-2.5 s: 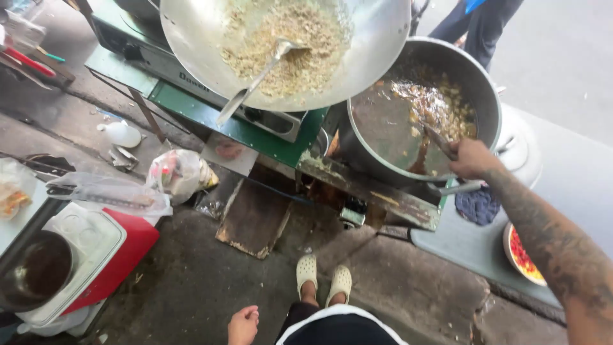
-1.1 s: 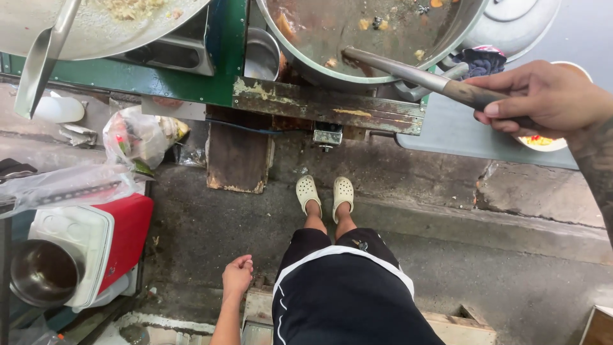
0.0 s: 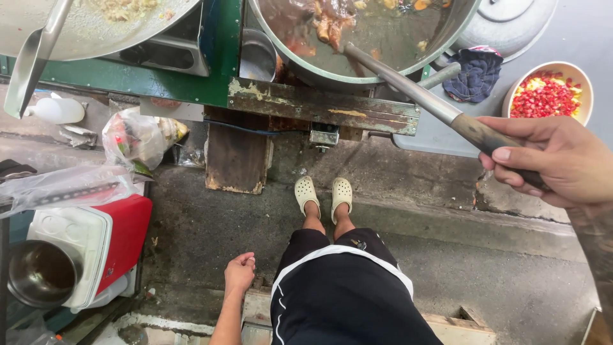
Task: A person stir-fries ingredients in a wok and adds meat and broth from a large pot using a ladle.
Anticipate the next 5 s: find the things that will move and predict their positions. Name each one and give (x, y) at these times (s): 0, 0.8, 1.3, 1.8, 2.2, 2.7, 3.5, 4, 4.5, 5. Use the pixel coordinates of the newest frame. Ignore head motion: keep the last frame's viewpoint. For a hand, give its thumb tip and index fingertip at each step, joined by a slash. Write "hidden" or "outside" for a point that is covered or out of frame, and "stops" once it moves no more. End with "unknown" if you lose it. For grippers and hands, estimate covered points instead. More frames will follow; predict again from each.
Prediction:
long steel ladle with dark handle: (421, 98) (480, 88) (464, 96) (449, 104) (438, 109) (424, 102) (418, 119) (400, 107) (396, 101) (421, 98)
brown meat chunk: (329, 27) (356, 44) (341, 35) (326, 27) (314, 20) (314, 5) (321, 1) outside outside outside
tan bone piece: hidden hidden hidden hidden (333, 31) (336, 13) (343, 19) (346, 23) (349, 12) (332, 12)
left hand: (250, 260)/(255, 256) (288, 213)/(291, 208) (314, 195)/(316, 192) (284, 63)/(283, 49) (297, 24)/(291, 8) (297, 35)/(289, 19) (331, 11)/(340, 9) (305, 48)/(303, 47) (289, 51)/(292, 45) (230, 160)/(233, 156)
right hand: (496, 157)/(472, 122) outside/(596, 109) unknown

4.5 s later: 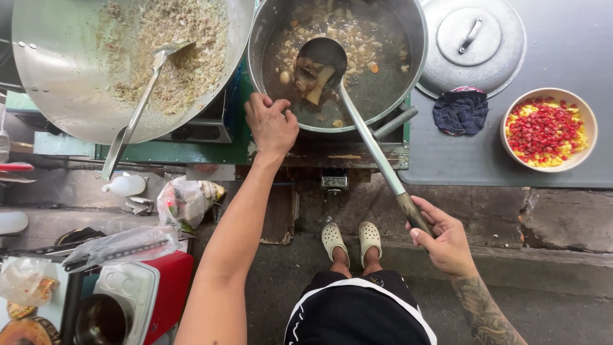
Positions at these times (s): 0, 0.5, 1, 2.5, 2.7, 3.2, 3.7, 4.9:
long steel ladle with dark handle: (369, 140) (378, 134) (419, 117) outside outside outside outside outside
brown meat chunk: (306, 75) (287, 72) (290, 96) outside outside hidden hidden hidden
tan bone piece: (320, 84) (303, 87) (315, 102) outside outside outside outside outside
left hand: (285, 116)/(287, 112) (248, 201)/(251, 199) (263, 305)/(264, 300) outside outside outside outside outside
right hand: (410, 231)/(413, 196) (452, 223)/(440, 183) (542, 185)/(526, 147) outside outside outside outside outside

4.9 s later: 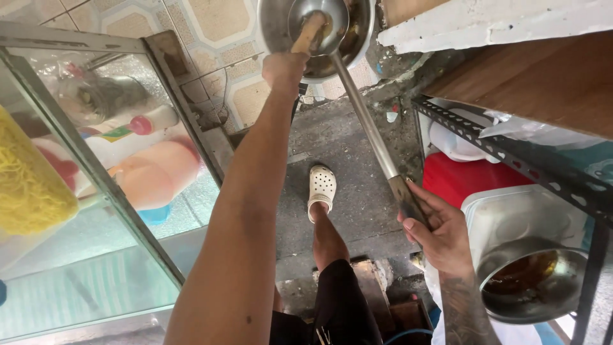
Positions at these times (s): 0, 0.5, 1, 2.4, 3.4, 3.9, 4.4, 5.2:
long steel ladle with dark handle: (362, 113) (361, 107) (360, 117) (363, 134) (378, 245) outside outside outside
tan bone piece: (308, 33) (315, 25) hidden hidden (349, 147) outside outside hidden
left hand: (307, 57)/(294, 68) (306, 39)/(309, 39) (283, 45)/(285, 53) (313, 70)/(315, 69) (271, 209)/(265, 219) (267, 340)/(273, 325) outside outside
right hand: (404, 223)/(410, 183) (400, 210)/(405, 175) (393, 214)/(396, 180) (385, 228)/(393, 196) outside/(400, 314) outside outside outside

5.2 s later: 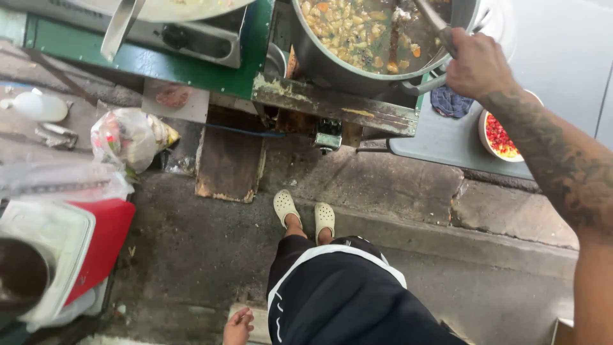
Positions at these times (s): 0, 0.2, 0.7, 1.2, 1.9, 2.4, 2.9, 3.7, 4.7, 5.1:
long steel ladle with dark handle: (431, 17) (415, 13) (394, 37) (393, 60) (417, 75) (419, 80) (422, 82) (411, 74) (425, 91) (427, 86)
meat chunk on the bone: hidden hidden hidden hidden hidden (341, 10) (347, 11) (358, 5) (386, 10) (387, 7)
left hand: (250, 309)/(250, 312) (227, 287)/(228, 284) (237, 283)/(239, 279) (242, 281)/(243, 279) (247, 281)/(247, 278) (247, 282)/(247, 280) (247, 279)/(248, 277) (250, 277)/(251, 274) (345, 52)/(344, 50) (342, 62)/(340, 58)
right hand: (463, 63)/(447, 40) (444, 51)/(440, 42) (411, 64)/(405, 57) (419, 76)/(409, 71) (464, 103)/(440, 89) (469, 117)/(445, 98) (475, 126)/(451, 108) (461, 139)/(443, 116) (483, 161)/(450, 144) (481, 149)/(450, 136)

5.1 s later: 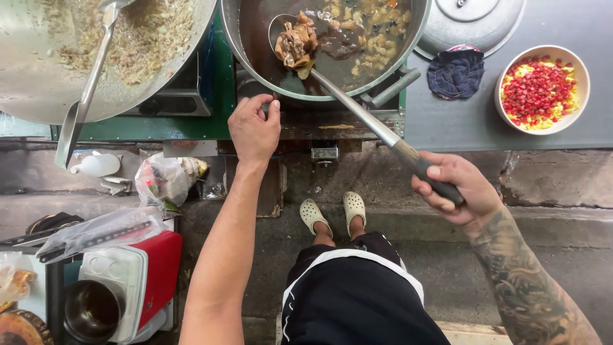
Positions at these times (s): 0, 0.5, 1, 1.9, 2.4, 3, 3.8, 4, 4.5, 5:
long steel ladle with dark handle: (359, 112) (349, 110) (348, 111) (371, 115) (375, 117) (380, 124) (366, 117) (369, 114) (370, 59) (415, 63)
meat chunk on the bone: (295, 44) (284, 43) (298, 41) (306, 49) (319, 38) (331, 43) (324, 44) (312, 62) hidden hidden
left hand: (275, 104)/(273, 99) (270, 131)/(267, 128) (276, 122)/(272, 118) (284, 96)/(282, 92) (307, 54)/(305, 50) (335, 52)/(327, 28) (339, 168)/(334, 167) (344, 178)/(339, 176) (308, 209)/(309, 209) (292, 224)/(293, 224)
right hand: (428, 172)/(398, 157) (416, 158)/(385, 151) (397, 188)/(392, 152) (434, 202)/(424, 163) (424, 214)/(421, 173) (428, 226)/(427, 184) (416, 205)/(409, 165) (421, 193)/(415, 151) (447, 129)/(437, 98) (466, 61)/(454, 54)

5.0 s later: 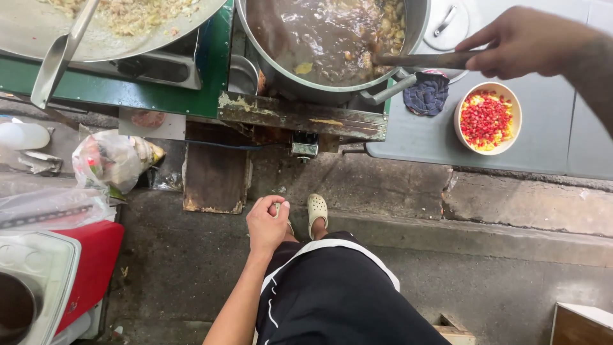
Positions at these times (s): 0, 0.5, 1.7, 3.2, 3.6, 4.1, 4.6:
long steel ladle with dark handle: (426, 60) (435, 82) (419, 65) (416, 55) (391, 73) (396, 82) (391, 87)
left hand: (284, 203)/(285, 204) (248, 229)/(250, 231) (229, 263)/(235, 265) (229, 282)/(234, 284) (231, 288)/(237, 289) (229, 286)/(235, 286) (227, 283)/(233, 285)
right hand: (471, 64)/(458, 58) (514, 95)/(491, 84) (489, 128)/(485, 99) (446, 62)/(429, 60) (422, 84)/(402, 74) (443, 104)/(416, 91) (438, 120)/(416, 99)

